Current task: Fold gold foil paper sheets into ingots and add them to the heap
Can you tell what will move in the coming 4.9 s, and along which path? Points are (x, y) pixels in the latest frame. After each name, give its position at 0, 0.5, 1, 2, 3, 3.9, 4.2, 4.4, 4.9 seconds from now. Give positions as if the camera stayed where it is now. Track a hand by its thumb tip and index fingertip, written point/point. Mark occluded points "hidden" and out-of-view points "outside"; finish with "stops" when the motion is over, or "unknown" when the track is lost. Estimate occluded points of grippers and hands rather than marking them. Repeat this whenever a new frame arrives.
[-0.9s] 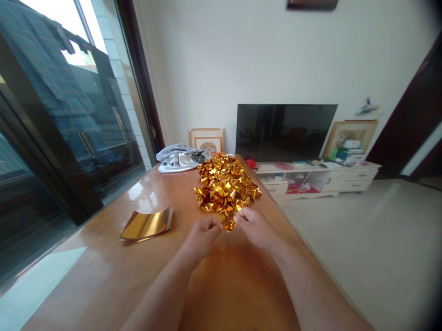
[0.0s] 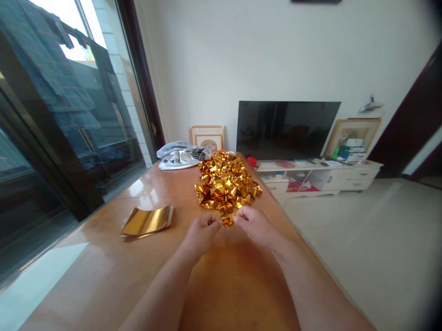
gold foil paper ingot: (227, 218) (227, 219) (227, 217) (220, 212) (226, 211) (225, 215) (222, 217) (219, 214) (217, 213)
left hand: (224, 222)/(219, 229) (222, 224)/(219, 229) (222, 225)/(218, 229) (213, 216)/(211, 221) (218, 219)/(218, 210) (215, 220)/(221, 215) (214, 221)/(220, 215) (213, 220)/(215, 218) (217, 218)/(214, 217)
right hand: (235, 219)/(239, 223) (236, 221)/(239, 225) (236, 221)/(241, 224) (228, 217)/(232, 226) (236, 217)/(235, 221) (234, 219)/(229, 215) (232, 221)/(229, 219) (234, 219)/(231, 215) (232, 219)/(228, 218)

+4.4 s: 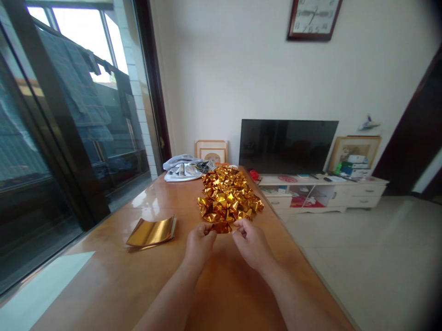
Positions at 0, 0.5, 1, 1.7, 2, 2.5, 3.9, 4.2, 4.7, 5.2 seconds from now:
left hand: (215, 234)/(217, 232) (219, 231)/(217, 230) (221, 234)/(220, 232) (220, 235)/(220, 233) (218, 232)/(219, 231) (223, 231)/(220, 218) (221, 234)/(225, 225) (219, 235)/(223, 227) (214, 228)/(213, 232) unknown
right hand: (236, 233)/(233, 229) (234, 233)/(230, 232) (231, 235)/(229, 228) (232, 233)/(229, 228) (232, 230)/(232, 223) (236, 231)/(233, 226) (234, 232)/(231, 229) (234, 233)/(231, 230) (241, 217)/(238, 225) (236, 218)/(230, 235)

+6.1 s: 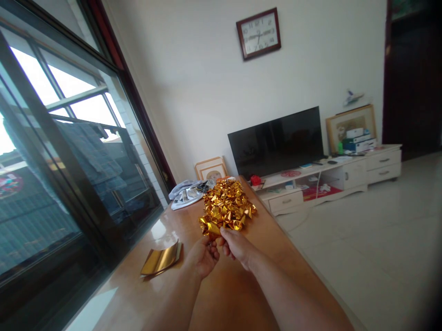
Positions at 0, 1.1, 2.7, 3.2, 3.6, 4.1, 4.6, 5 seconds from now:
left hand: (215, 237)/(214, 238) (201, 234)/(200, 234) (202, 225)/(203, 228) (166, 239)/(167, 244) (167, 250)/(167, 255) (178, 256)/(175, 262) (173, 258)/(170, 267) (173, 256)/(171, 263)
right hand: (221, 227)/(220, 244) (228, 225)/(226, 241) (225, 228)/(226, 241) (227, 235)/(229, 244) (225, 238)/(230, 248) (224, 241)/(229, 250) stops

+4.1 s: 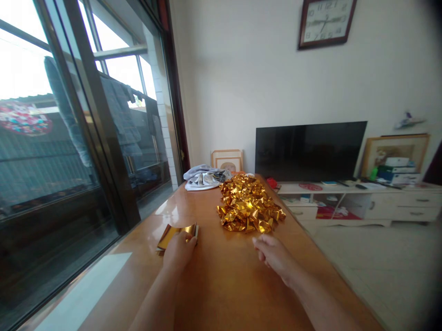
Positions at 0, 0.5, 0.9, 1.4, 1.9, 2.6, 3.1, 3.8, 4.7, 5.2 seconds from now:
gold foil sheet with white back: (176, 234) (177, 233) (177, 233) (174, 233) (182, 234) (237, 254) (239, 258) (247, 253) (246, 251) (244, 251)
left hand: (197, 238)/(193, 243) (190, 239)/(188, 247) (190, 236)/(187, 243) (188, 229)/(183, 243) (185, 223)/(183, 236) (218, 229)/(215, 239) (224, 241)/(220, 240) (244, 290)/(240, 271) (238, 275)/(238, 277) (235, 269)/(230, 275)
right hand: (255, 239)/(258, 249) (254, 239)/(258, 249) (253, 240)/(259, 251) (253, 241)/(258, 253) (254, 241)/(259, 252) (248, 248)/(245, 249) (251, 258)/(242, 238) (254, 254)/(250, 254) (258, 275)/(258, 279) (257, 271)/(263, 274)

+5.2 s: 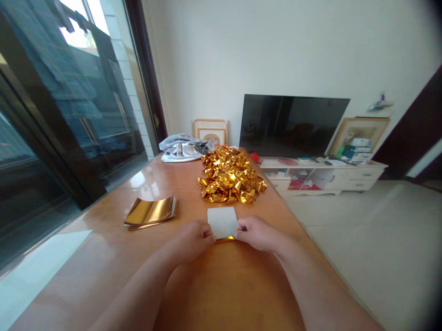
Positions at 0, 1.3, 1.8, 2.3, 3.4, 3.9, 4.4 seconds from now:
left hand: (212, 239)/(207, 246) (214, 239)/(209, 238) (215, 239)/(234, 242) (218, 240)/(232, 243) (215, 241)/(231, 243) (218, 243)/(232, 244) (208, 242)/(222, 242)

